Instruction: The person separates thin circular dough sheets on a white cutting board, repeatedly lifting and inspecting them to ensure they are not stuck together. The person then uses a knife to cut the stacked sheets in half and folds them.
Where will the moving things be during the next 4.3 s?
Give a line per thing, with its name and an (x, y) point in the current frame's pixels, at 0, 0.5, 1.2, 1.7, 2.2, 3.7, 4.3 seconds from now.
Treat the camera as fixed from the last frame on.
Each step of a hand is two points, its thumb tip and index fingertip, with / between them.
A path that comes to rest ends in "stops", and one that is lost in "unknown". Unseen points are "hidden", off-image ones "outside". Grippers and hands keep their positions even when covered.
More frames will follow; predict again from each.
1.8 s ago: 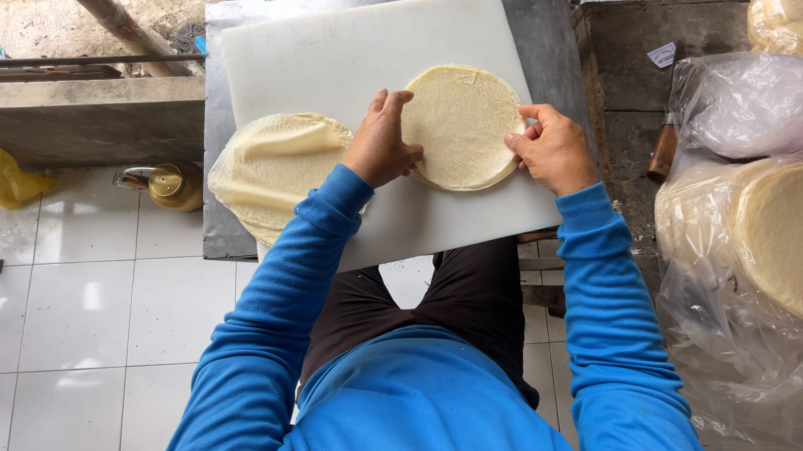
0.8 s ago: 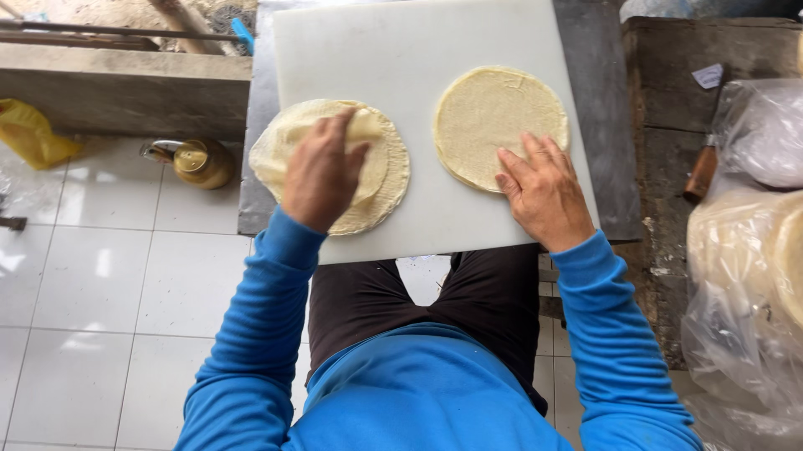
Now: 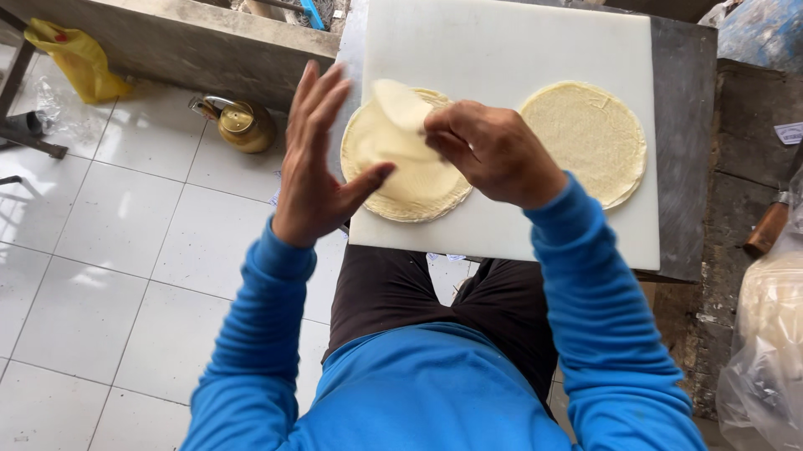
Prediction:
stack of round dough sheets: (406, 163) (406, 163) (406, 163) (406, 163) (406, 163) (419, 174) (419, 167)
thin round dough sheet: (404, 135) (526, 217) (587, 131) (586, 131) (582, 130) (566, 148) (566, 148)
left hand: (397, 165)/(350, 85) (557, 215)/(555, 197) (545, 80)/(540, 69) (535, 89)/(533, 71) (531, 89)/(528, 73) (367, 191)/(369, 172) (383, 223)/(391, 215)
right hand: (427, 140)/(431, 132) (557, 228)/(554, 194) (614, 96)/(631, 74) (624, 92)/(634, 75) (620, 93)/(632, 78) (415, 225)/(418, 208) (394, 228)/(398, 214)

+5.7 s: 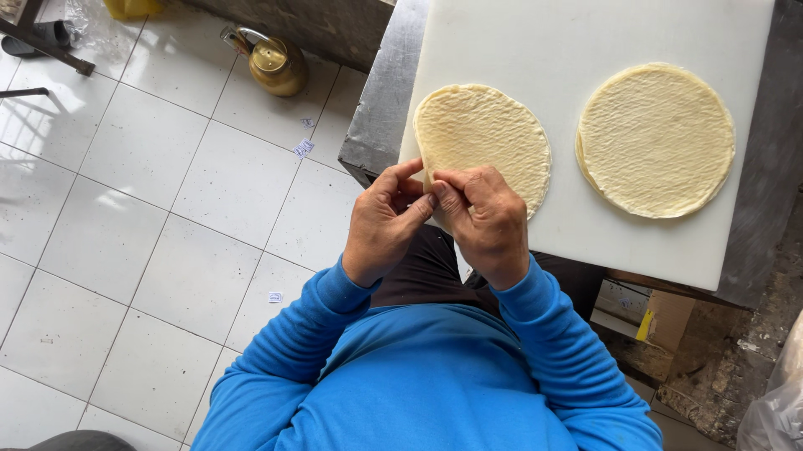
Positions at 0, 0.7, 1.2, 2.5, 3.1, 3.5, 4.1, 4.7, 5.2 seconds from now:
stack of round dough sheets: (482, 145) (483, 148) (485, 153) (464, 191) (457, 204) (448, 206) (453, 197) (450, 150) (437, 119)
thin round dough sheet: hidden hidden (453, 190) (475, 198) (481, 210) (494, 203) (503, 200) (578, 201) (690, 235)
left hand: (433, 197)/(423, 159) (425, 170)/(416, 139) (431, 193)/(426, 162) (456, 176)/(457, 161) (442, 186)/(449, 155) (423, 177)/(436, 171) (425, 154)/(437, 154) (407, 99)/(409, 106) (627, 204)/(669, 126)
right hand: (434, 187)/(439, 170) (453, 177)/(459, 175) (453, 167)/(459, 164) (472, 169)/(477, 141) (480, 171)/(485, 153) (510, 183)/(511, 186) (517, 168)/(518, 165) (654, 191)/(648, 195) (722, 231)/(698, 207)

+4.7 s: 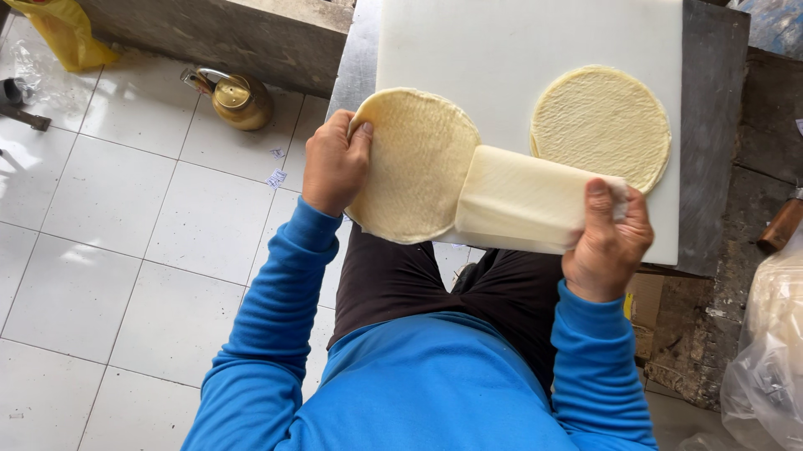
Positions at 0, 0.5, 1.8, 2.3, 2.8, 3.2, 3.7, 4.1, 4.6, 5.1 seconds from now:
stack of round dough sheets: (412, 165) (396, 137) (396, 137) (396, 137) (396, 137) (404, 150) (403, 156) (392, 151) (394, 149) (386, 141)
thin round dough sheet: (533, 200) (631, 221) (612, 104) (609, 109) (595, 125) stops
left hand: (366, 122)/(369, 128) (570, 199)/(598, 125) (551, 145)/(564, 133) (545, 158)/(560, 136) (511, 219)/(523, 175) (354, 119)/(338, 87) (364, 117)/(350, 87) (435, 131)/(435, 133) (446, 144)/(441, 129) (424, 144)/(426, 121)
right hand: (599, 184)/(595, 188) (656, 214)/(634, 194) (630, 170)/(634, 152) (630, 177)/(633, 158) (615, 182)/(617, 162) (470, 171)/(483, 148) (459, 143)/(470, 136) (465, 132)/(459, 131) (459, 134)/(454, 130) (442, 116)/(447, 112)

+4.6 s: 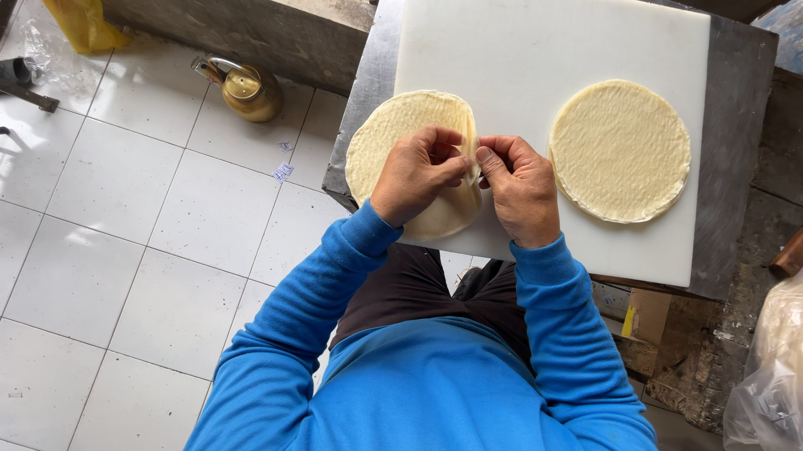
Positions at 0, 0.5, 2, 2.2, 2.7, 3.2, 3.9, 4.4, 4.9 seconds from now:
stack of round dough sheets: (414, 160) (406, 153) (408, 182) (427, 186) (447, 202) (427, 218) (442, 220) (457, 203) (481, 182)
thin round dough sheet: hidden hidden hidden (430, 196) (423, 204) (421, 211) (418, 221) (431, 218) (423, 196)
left hand: (467, 159)/(462, 142) (445, 158)/(447, 133) (431, 179)/(430, 173) (423, 176)/(423, 169) (409, 162)/(409, 154) (441, 189)/(414, 162) (437, 171)/(425, 155) (442, 177)/(439, 168) (409, 152)/(414, 143)
right hand: (481, 150)/(476, 145) (465, 132)/(470, 127) (450, 176)/(465, 139) (461, 154)/(461, 140) (484, 171)/(482, 163) (438, 177)/(435, 162) (451, 174)/(458, 165) (463, 167)/(465, 155) (501, 154)/(501, 156)

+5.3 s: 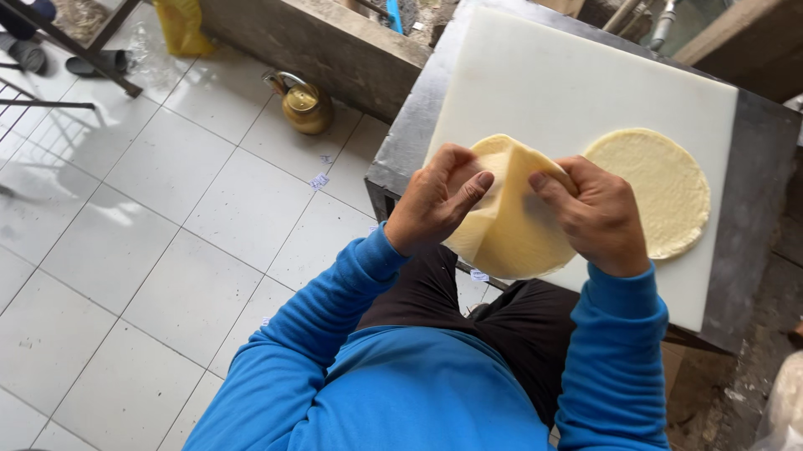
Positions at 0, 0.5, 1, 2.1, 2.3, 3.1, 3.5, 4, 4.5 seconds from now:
stack of round dough sheets: (522, 210) (555, 199) (576, 191) (471, 150) stops
thin round dough sheet: (479, 207) (464, 173) (329, 179) (536, 326) (561, 344) (635, 350) (682, 352) (777, 174) (673, 154)
left hand: (491, 180)/(480, 166) (432, 145)/(436, 151) (272, 125)/(293, 125) (517, 299)/(488, 284) (561, 341)/(572, 328) (559, 319)/(544, 300) (564, 301)/(558, 298) (694, 118)/(694, 111) (603, 200)/(610, 195)
right hand: (533, 178)/(535, 173) (591, 163)/(586, 164) (649, 147)/(626, 158) (548, 315)/(542, 267) (605, 372)/(583, 292) (634, 375)/(624, 361) (683, 373)/(679, 362) outside (663, 205)/(669, 199)

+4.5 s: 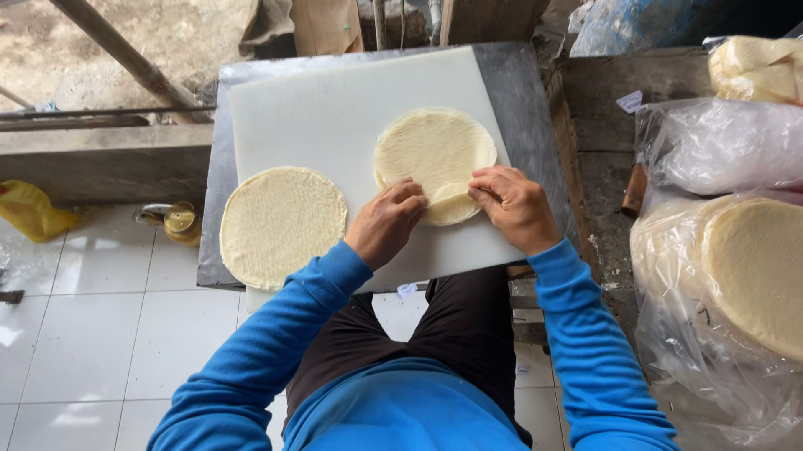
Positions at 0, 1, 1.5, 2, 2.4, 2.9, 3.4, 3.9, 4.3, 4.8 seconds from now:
stack of round dough sheets: (284, 227) (284, 227) (284, 227) (284, 227) (284, 227) (284, 227) (284, 227) (301, 226) (296, 254) (287, 254)
thin round dough sheet: (434, 160) (437, 168) (435, 166) (438, 167) (435, 177) stops
left hand: (421, 215)/(424, 209) (425, 226)/(430, 210) (424, 226)/(430, 212) (422, 229)/(430, 213) (436, 233)/(432, 210) (425, 221)/(421, 196) (315, 204)/(293, 181) (261, 197)/(245, 188) (238, 243)/(250, 243) (253, 304)/(263, 292)
right hand: (470, 194)/(473, 186) (481, 204)/(479, 196) (489, 160)/(503, 160) (490, 151)/(499, 157) (443, 161)/(448, 132) (423, 177)/(419, 144) (417, 185)/(425, 144) (339, 257)/(340, 229) (322, 265)/(321, 242) (272, 309)/(272, 293)

